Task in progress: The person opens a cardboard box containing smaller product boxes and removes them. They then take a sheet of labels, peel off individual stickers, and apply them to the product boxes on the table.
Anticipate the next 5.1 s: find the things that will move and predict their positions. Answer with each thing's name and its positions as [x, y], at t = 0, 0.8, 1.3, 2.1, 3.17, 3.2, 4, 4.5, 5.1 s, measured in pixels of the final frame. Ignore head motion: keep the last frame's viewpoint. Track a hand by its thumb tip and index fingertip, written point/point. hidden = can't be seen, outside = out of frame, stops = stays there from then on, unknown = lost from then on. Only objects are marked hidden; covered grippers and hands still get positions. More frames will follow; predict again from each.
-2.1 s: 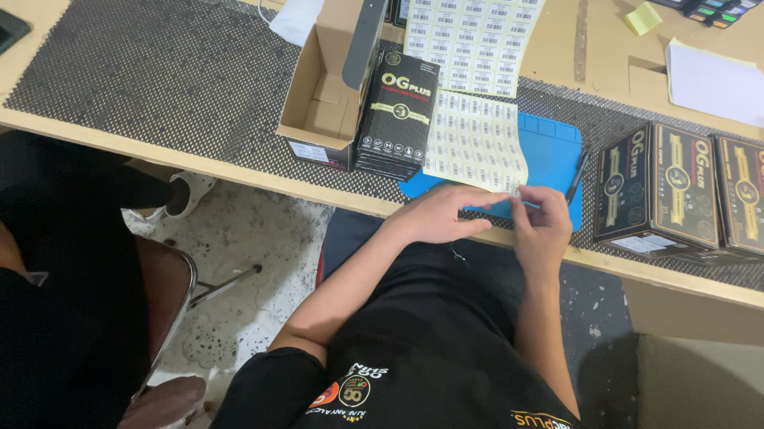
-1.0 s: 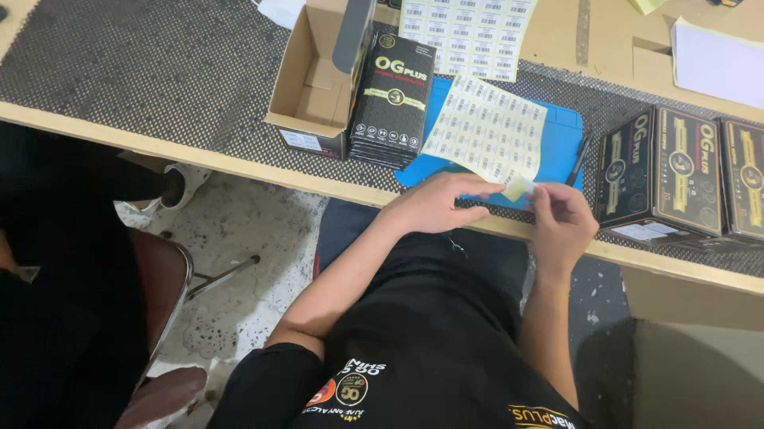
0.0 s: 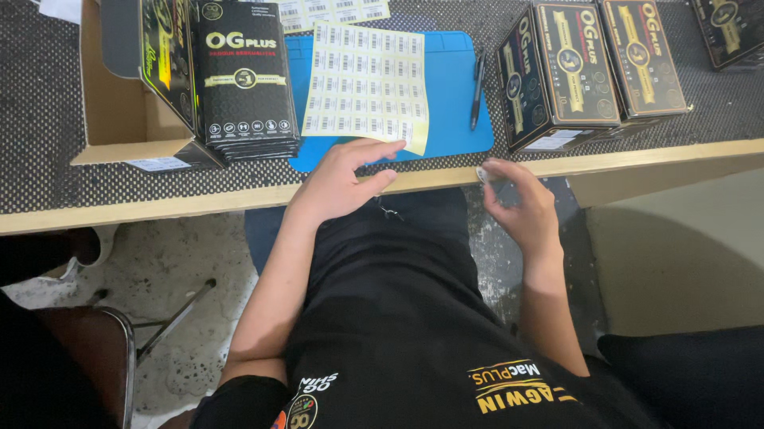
yellow-backed barcode label sheet: [368, 87] [364, 86] [357, 89] [348, 86] [365, 73] [365, 73] [354, 78] stops
left hand: [392, 177]/[407, 147] [391, 173]/[406, 145] [392, 176]/[401, 147] [389, 176]/[398, 136] [387, 164]/[393, 120] [387, 165]/[394, 120] [387, 165]/[395, 124] [388, 168]/[396, 127] [387, 168]/[401, 130]
right hand: [485, 184]/[488, 163] [479, 190]/[479, 170] [473, 194]/[470, 175] [458, 172]/[457, 144] [403, 132]/[404, 111] [403, 132]/[405, 111] [407, 129]/[403, 114] [410, 123]/[403, 111] [422, 110]/[418, 115]

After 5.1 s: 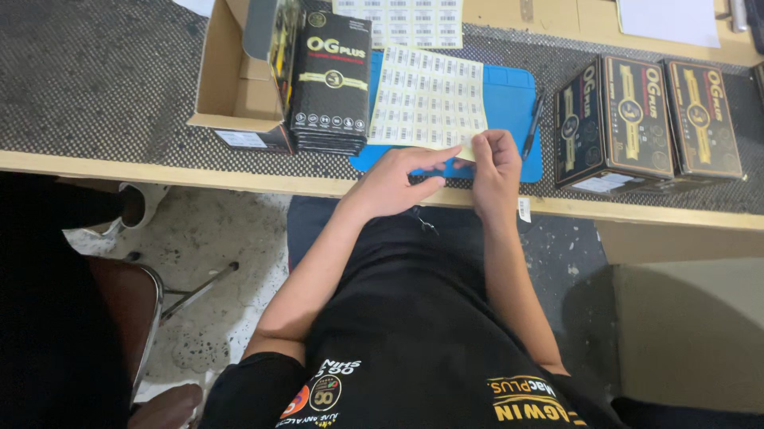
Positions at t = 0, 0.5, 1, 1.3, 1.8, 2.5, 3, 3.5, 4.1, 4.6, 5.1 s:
small white barcode sticker: hidden [464, 144] [504, 126] [517, 190] [512, 204] [512, 207] [509, 213] [505, 216] [508, 213] stops
right hand: [481, 136]/[476, 139] [453, 165]/[469, 140] [508, 136]/[513, 138] [518, 200]/[525, 182] [511, 215]/[523, 190] [510, 217]/[520, 192] [509, 220]/[514, 200] [501, 223]/[502, 206] [509, 225]/[509, 208] [507, 220]/[512, 220] [514, 217]/[515, 213]

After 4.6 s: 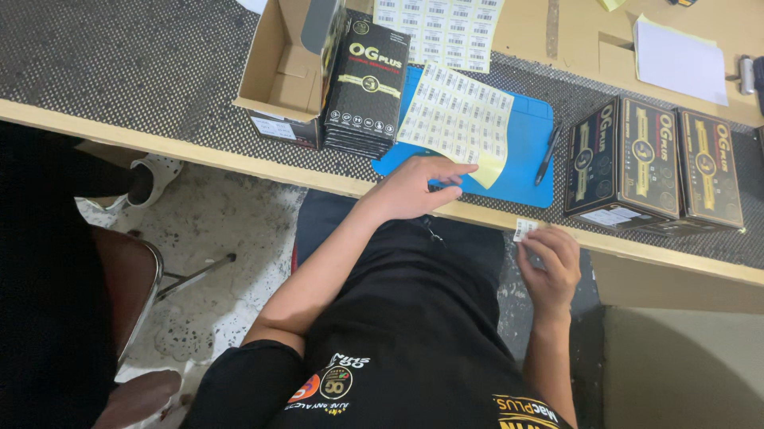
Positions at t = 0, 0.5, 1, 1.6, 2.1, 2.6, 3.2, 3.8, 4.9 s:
small white barcode sticker: hidden hidden hidden hidden hidden [494, 155] [489, 163] [495, 164] [516, 222]
right hand: [517, 240]/[522, 240] [525, 238]/[527, 234] [493, 164]/[512, 136] [489, 163]/[502, 149] [501, 154]/[505, 147] [497, 151]/[506, 151] [486, 169]/[498, 158] [504, 167]/[505, 162] [513, 235]/[519, 214]

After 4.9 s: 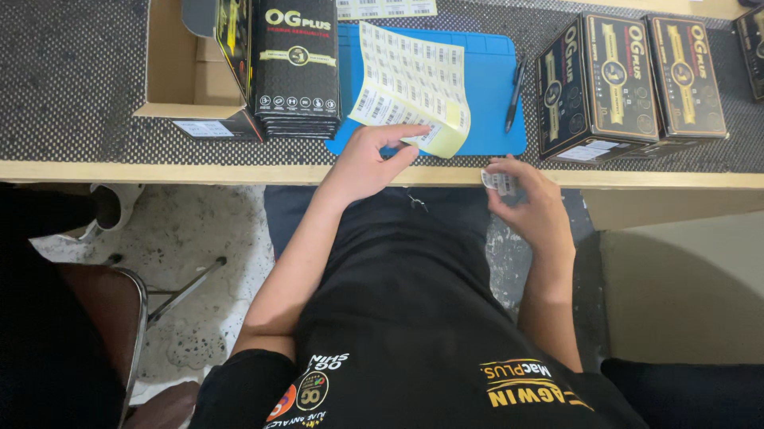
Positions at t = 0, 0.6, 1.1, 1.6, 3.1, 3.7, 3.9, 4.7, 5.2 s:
small white barcode sticker: hidden hidden hidden hidden [464, 126] [469, 135] [485, 126] [483, 176] [479, 180]
left hand: [414, 148]/[430, 126] [416, 148]/[430, 126] [415, 148]/[430, 125] [415, 147]/[431, 125] [413, 151]/[432, 129] [413, 160]/[433, 145] [414, 158]/[432, 142] [416, 153]/[432, 135] [418, 151]/[433, 134]
right hand: [487, 191]/[489, 168] [486, 190]/[489, 170] [485, 193]/[487, 173] [481, 195]/[477, 176] [459, 137]/[469, 121] [471, 135]/[477, 129] [489, 125]/[497, 123] [487, 183]/[492, 161] [479, 190]/[485, 164]

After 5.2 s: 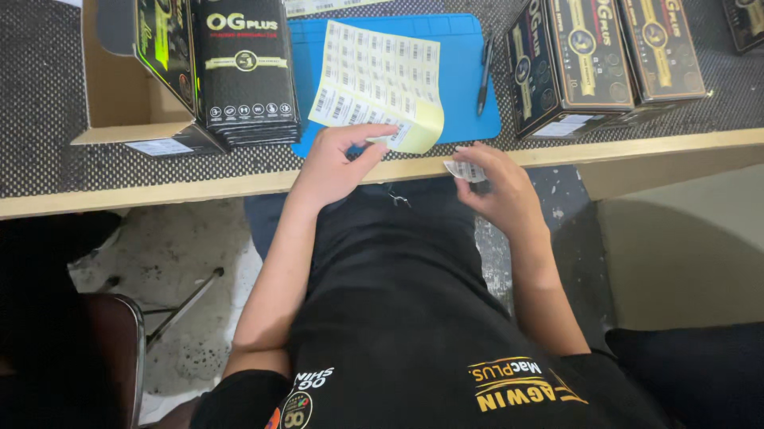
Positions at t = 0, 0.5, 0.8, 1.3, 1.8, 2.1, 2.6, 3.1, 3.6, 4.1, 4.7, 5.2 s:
yellow-backed barcode label sheet: [382, 87] [380, 87] [380, 89] [381, 87] [379, 85] [378, 85] [397, 56] [435, 21] [412, 88] [407, 107] [408, 113] [409, 113]
left hand: [385, 146]/[398, 127] [384, 145]/[398, 126] [383, 144]/[399, 125] [384, 143]/[400, 123] [382, 142]/[398, 123] [380, 149]/[396, 127] [384, 160]/[403, 133] [352, 127]/[357, 100] [364, 130]/[374, 116] [368, 134]/[379, 121] stops
right hand: [456, 178]/[457, 151] [454, 175]/[454, 148] [453, 175]/[455, 149] [450, 181]/[446, 160] [443, 185]/[441, 167] [442, 180]/[451, 142] [437, 98]/[455, 47] [466, 107]/[489, 62] [453, 138]/[458, 114] [456, 132]/[458, 113] [453, 153]/[463, 120] [444, 150]/[454, 125]

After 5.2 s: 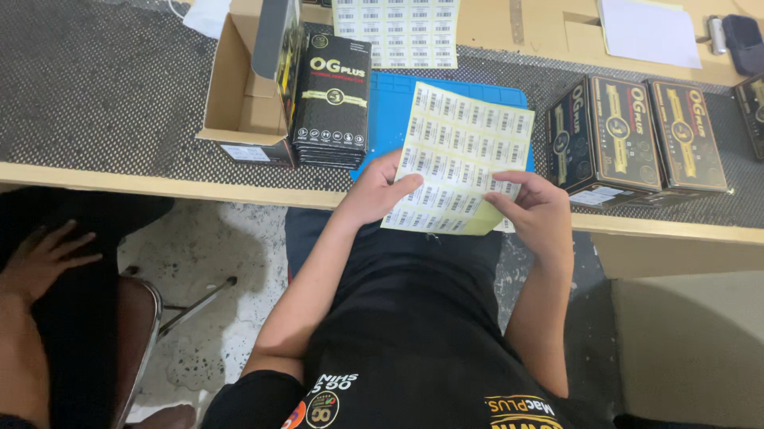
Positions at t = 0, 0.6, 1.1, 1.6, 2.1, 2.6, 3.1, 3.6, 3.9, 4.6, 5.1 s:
yellow-backed barcode label sheet: [461, 161] [461, 160] [461, 161] [457, 162] [431, 130] [430, 137] [430, 138] [430, 139] [431, 136] [451, 146] [458, 154]
small white barcode sticker: hidden [501, 187] [500, 188] [523, 183] [503, 203] [481, 209] [476, 210] [476, 214] [475, 215] hidden hidden
left hand: [424, 174]/[436, 162] [425, 177]/[437, 165] [427, 177]/[440, 168] [426, 179]/[436, 159] [406, 147]/[404, 119] [407, 150]/[404, 117] [409, 152]/[404, 118] [410, 153]/[404, 118] [410, 152]/[403, 115] [406, 163]/[413, 134] [423, 177]/[429, 150]
right hand: [485, 199]/[497, 178] [480, 200]/[493, 176] [490, 195]/[498, 185] [527, 184]/[534, 184] [507, 215]/[512, 199] [480, 219]/[489, 193] [477, 218]/[478, 198] [475, 221]/[476, 203] [472, 224]/[473, 207] [519, 208]/[537, 187] [497, 193]/[511, 180]

